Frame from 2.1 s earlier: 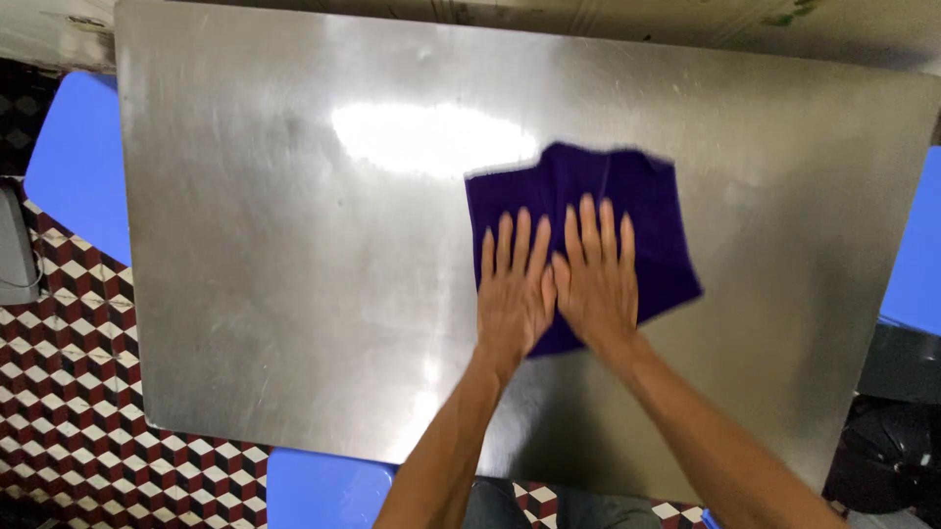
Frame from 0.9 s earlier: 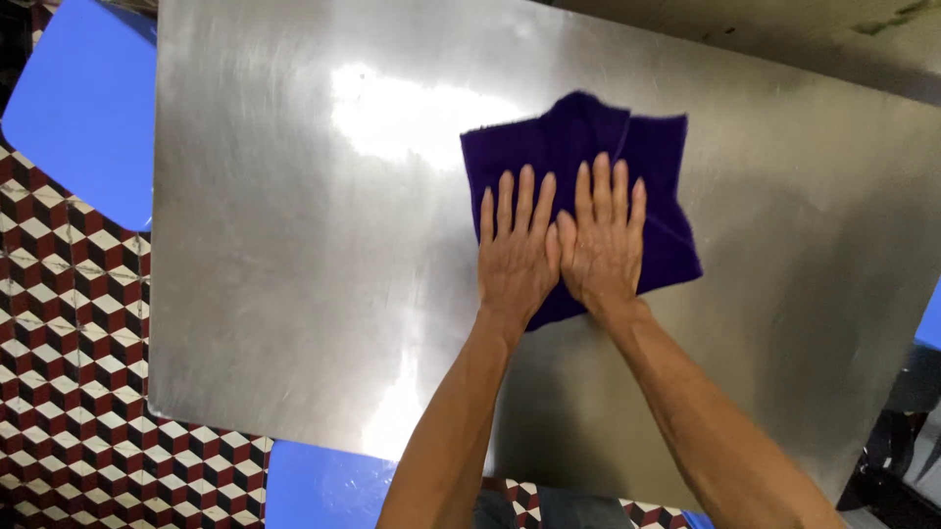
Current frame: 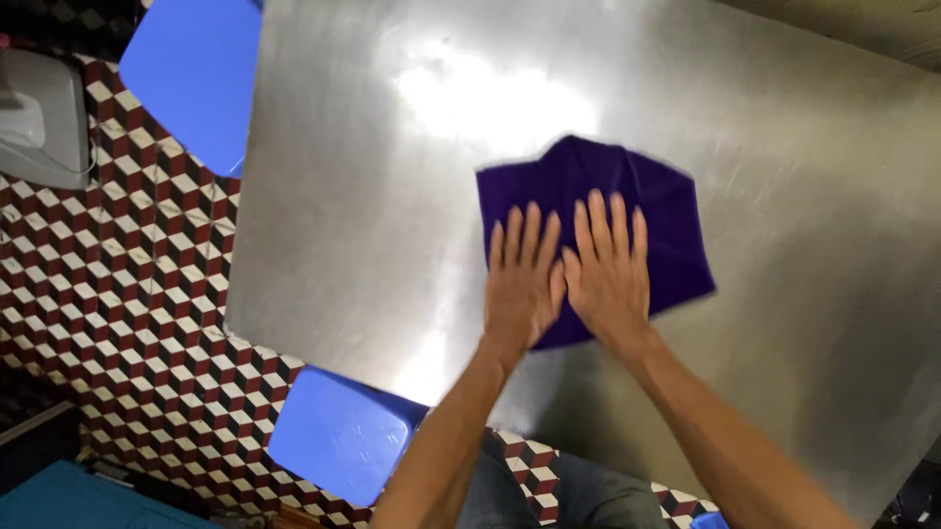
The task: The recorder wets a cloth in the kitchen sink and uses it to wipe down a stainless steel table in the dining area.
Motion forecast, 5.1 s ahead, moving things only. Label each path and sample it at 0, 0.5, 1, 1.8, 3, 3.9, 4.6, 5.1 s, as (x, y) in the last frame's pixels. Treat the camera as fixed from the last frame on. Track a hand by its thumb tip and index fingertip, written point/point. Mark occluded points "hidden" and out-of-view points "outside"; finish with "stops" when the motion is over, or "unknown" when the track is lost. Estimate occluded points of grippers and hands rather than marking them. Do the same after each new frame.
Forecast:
purple cloth: (594, 237) (502, 389) (513, 240) (516, 26) (413, 219) (372, 93) (283, 326) (283, 188)
left hand: (561, 266)/(552, 218) (471, 422)/(470, 384) (487, 254)/(487, 211) (487, 49)/outside (388, 240)/(380, 197) (347, 132)/(324, 75) (266, 369)/(246, 337) (272, 227)/(242, 198)
right hand: (566, 252)/(581, 206) (485, 411)/(509, 382) (499, 247)/(526, 209) (492, 32)/outside (408, 228)/(421, 184) (357, 117)/(361, 58) (268, 359)/(260, 320) (263, 212)/(240, 171)

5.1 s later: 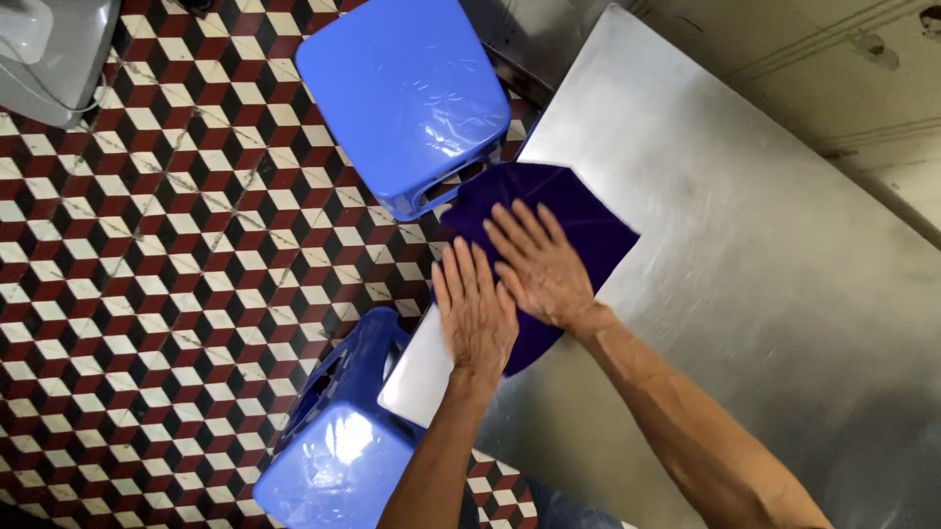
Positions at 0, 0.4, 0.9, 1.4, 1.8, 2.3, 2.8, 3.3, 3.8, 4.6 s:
purple cloth: (535, 253) (630, 89) (682, 114) (688, 287) (691, 299) (704, 377) (874, 499) (782, 309) (695, 291) (641, 385)
left hand: (502, 286)/(475, 247) (583, 118)/(562, 66) (630, 209)/(628, 158) (627, 363)/(627, 321) (679, 242)/(713, 186) (603, 466)/(620, 442) outside/(832, 516) (690, 331)/(709, 321) (689, 225)/(724, 181) (586, 449)/(590, 436)
right hand: (499, 269)/(490, 222) (582, 94)/(592, 38) (667, 117)/(704, 71) (692, 311)/(720, 281) (767, 268)/(766, 259) outside/(748, 507) outside (824, 403)/(814, 382) (759, 281)/(803, 245) (703, 476)/(696, 448)

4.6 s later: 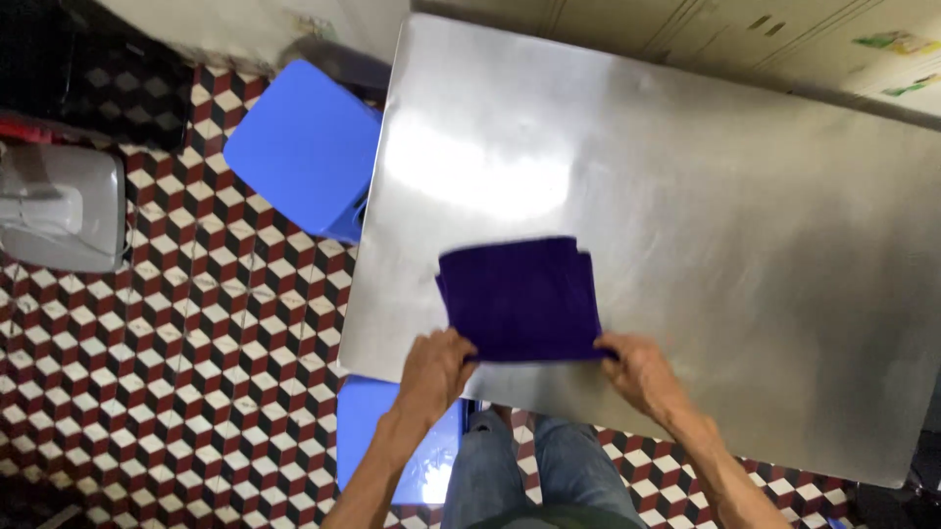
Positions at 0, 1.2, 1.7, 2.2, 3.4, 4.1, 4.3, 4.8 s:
purple cloth: (519, 301) (394, 334) (626, 406) (869, 461) (474, 327) (408, 263) (494, 284) (701, 319)
left hand: (474, 362)/(471, 350) (385, 362)/(349, 348) (607, 437)/(584, 404) (853, 493)/(850, 445) (469, 365)/(438, 335) (398, 291)/(368, 262) (484, 307)/(462, 273) (689, 337)/(686, 297)
right hand: (607, 362)/(598, 341) (394, 364)/(378, 333) (619, 438)/(614, 403) (845, 474)/(859, 444) (468, 347)/(460, 310) (402, 280)/(395, 245) (488, 298)/(490, 262) (691, 331)/(707, 298)

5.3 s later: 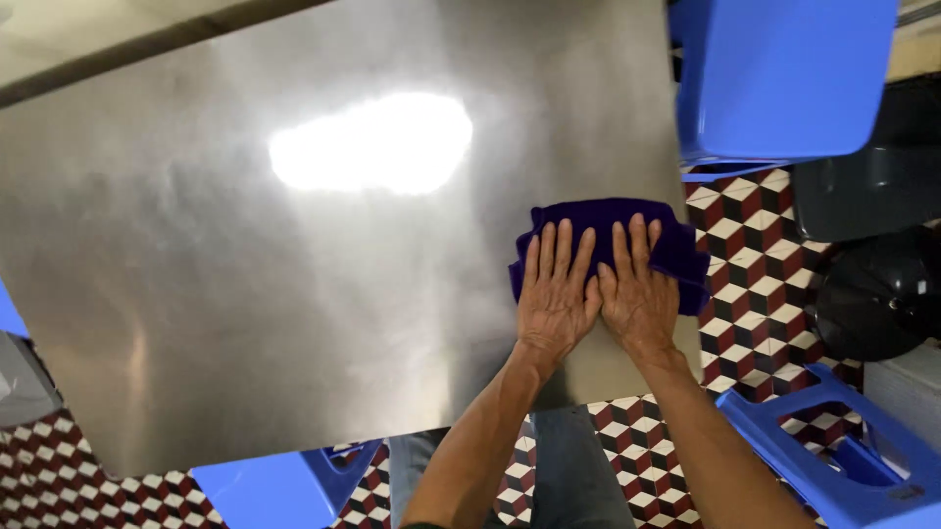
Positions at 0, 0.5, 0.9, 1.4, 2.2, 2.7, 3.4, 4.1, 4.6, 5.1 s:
purple cloth: (607, 256) (589, 209) (332, 260) (71, 314) (165, 248) (399, 198) (610, 82) (335, 149) (54, 210) outside
left hand: (594, 280)/(588, 230) (563, 238)/(558, 188) (316, 298)/(289, 259) (92, 353)/(51, 333) (164, 275)/(123, 242) (388, 228)/(363, 183) (615, 127)/(616, 71) (313, 193)/(293, 143) (65, 260)/(28, 229) outside
right hand: (602, 268)/(620, 227) (577, 221)/(596, 175) (337, 281)/(331, 232) (72, 340)/(43, 305) (170, 266)/(157, 220) (404, 218)/(402, 167) (628, 105)/(644, 52) (334, 178)/(335, 125) (59, 243)/(33, 199) outside

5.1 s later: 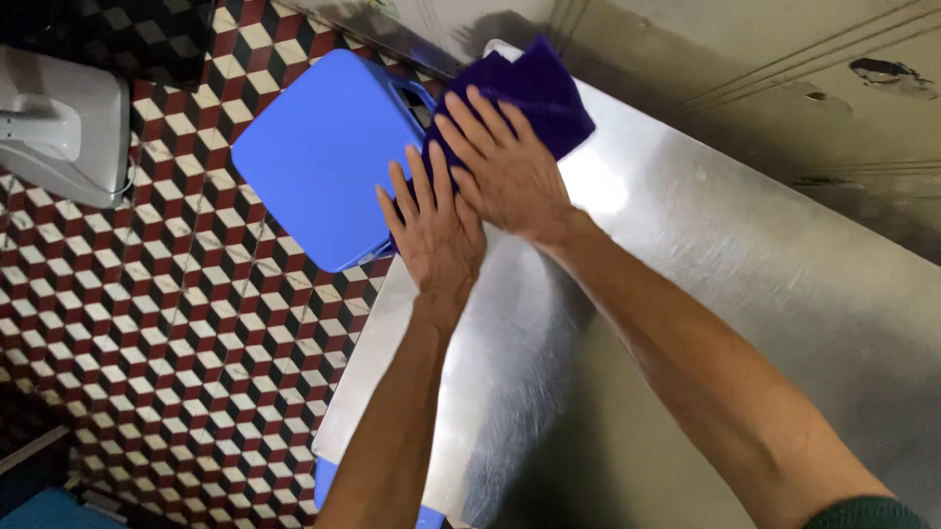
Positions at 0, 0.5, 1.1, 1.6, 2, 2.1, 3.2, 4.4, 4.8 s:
purple cloth: (497, 132) (608, 162) (911, 306) outside outside outside outside outside outside
left hand: (462, 197)/(435, 148) (590, 193)/(574, 137) (879, 332)/(888, 281) outside outside outside outside outside outside
right hand: (452, 171)/(442, 116) (594, 173)/(609, 116) (883, 311)/(923, 264) outside outside outside outside outside outside

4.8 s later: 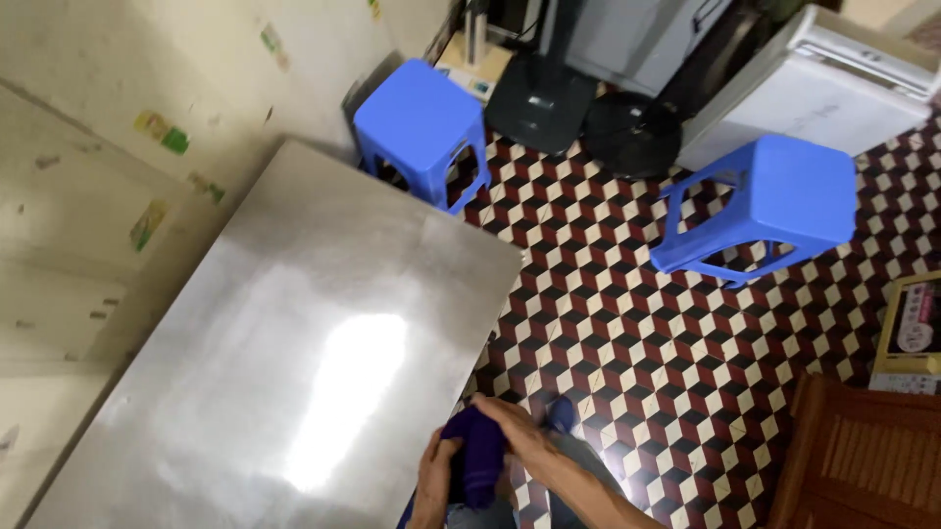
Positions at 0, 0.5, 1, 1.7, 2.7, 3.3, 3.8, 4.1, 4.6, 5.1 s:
purple cloth: (473, 453) (698, 426) outside outside outside outside outside outside outside outside
left hand: (454, 440)/(461, 426) (711, 399)/(716, 411) outside outside outside outside outside outside outside outside
right hand: (476, 400)/(475, 402) (752, 410)/(710, 401) outside outside outside outside outside outside outside outside

